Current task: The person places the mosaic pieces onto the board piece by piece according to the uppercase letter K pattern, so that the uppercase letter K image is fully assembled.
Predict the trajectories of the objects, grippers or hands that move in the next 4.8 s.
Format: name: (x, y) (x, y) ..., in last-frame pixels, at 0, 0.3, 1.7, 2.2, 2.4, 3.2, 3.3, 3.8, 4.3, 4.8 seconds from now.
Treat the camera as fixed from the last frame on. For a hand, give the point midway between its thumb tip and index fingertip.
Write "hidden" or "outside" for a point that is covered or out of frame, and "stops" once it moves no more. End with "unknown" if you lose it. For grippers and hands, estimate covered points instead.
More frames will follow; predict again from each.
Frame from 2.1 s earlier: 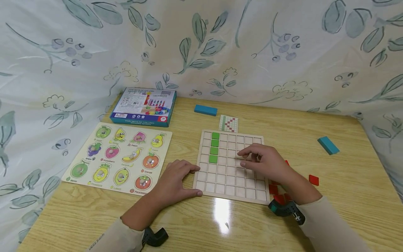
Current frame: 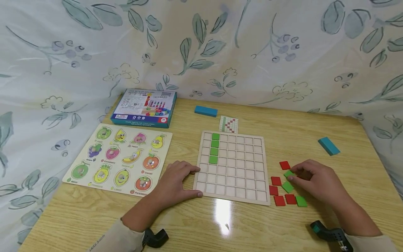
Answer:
green square mosaic tile: (288, 175) (290, 175) (266, 165) (249, 166) (243, 166) (227, 171) (225, 171) (216, 169) (213, 168) (213, 168)
right hand: (293, 176) (291, 175) (270, 162) (254, 164) (247, 164) (231, 169) (228, 169) (218, 167) (214, 166) (213, 168)

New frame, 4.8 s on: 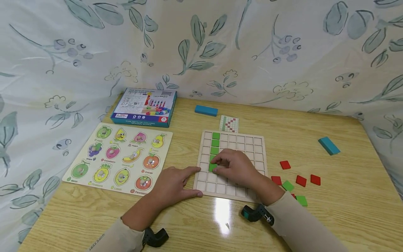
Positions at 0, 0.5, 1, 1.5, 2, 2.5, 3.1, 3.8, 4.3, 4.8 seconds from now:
right hand: (213, 168) (213, 169) (214, 169) (216, 169) (225, 175) (236, 180) (259, 185) (287, 187) (290, 186) (290, 187)

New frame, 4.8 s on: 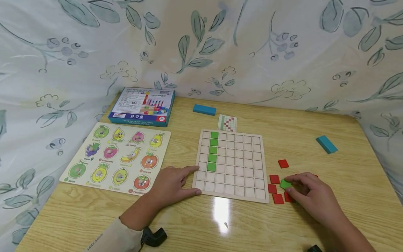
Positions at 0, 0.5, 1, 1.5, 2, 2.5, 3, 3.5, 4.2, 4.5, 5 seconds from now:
green square mosaic tile: (285, 184) (288, 186) (285, 185) (270, 180) (243, 181) (228, 180) (219, 178) (212, 176) stops
right hand: (288, 186) (291, 185) (291, 181) (275, 177) (248, 178) (232, 177) (221, 176) (213, 174) (211, 175) stops

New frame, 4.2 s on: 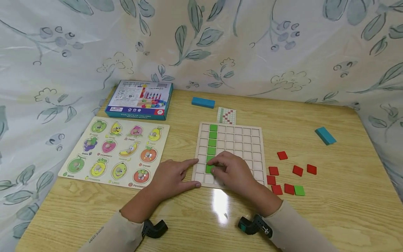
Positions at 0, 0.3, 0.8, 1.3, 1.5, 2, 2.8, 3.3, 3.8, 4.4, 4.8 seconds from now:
right hand: (210, 169) (210, 171) (210, 171) (216, 171) (221, 173) (243, 180) (280, 188) (300, 190) (301, 191) (305, 189) (308, 188)

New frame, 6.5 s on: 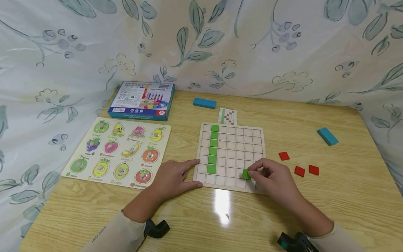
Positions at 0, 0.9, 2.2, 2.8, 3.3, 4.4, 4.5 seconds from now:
green square mosaic tile: (246, 174) (212, 174) (210, 179) stops
right hand: (251, 173) (216, 173) (212, 180) (226, 180) (254, 173) (314, 168) (316, 168)

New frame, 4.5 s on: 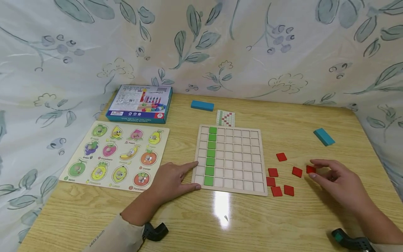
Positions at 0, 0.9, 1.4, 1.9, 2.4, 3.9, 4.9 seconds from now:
red square mosaic tile: (311, 170) (311, 169) (310, 167) (297, 153) (273, 141) (246, 133) (245, 133)
right hand: (313, 168) (312, 170) (311, 167) (298, 154) (274, 141) (246, 134) (247, 134)

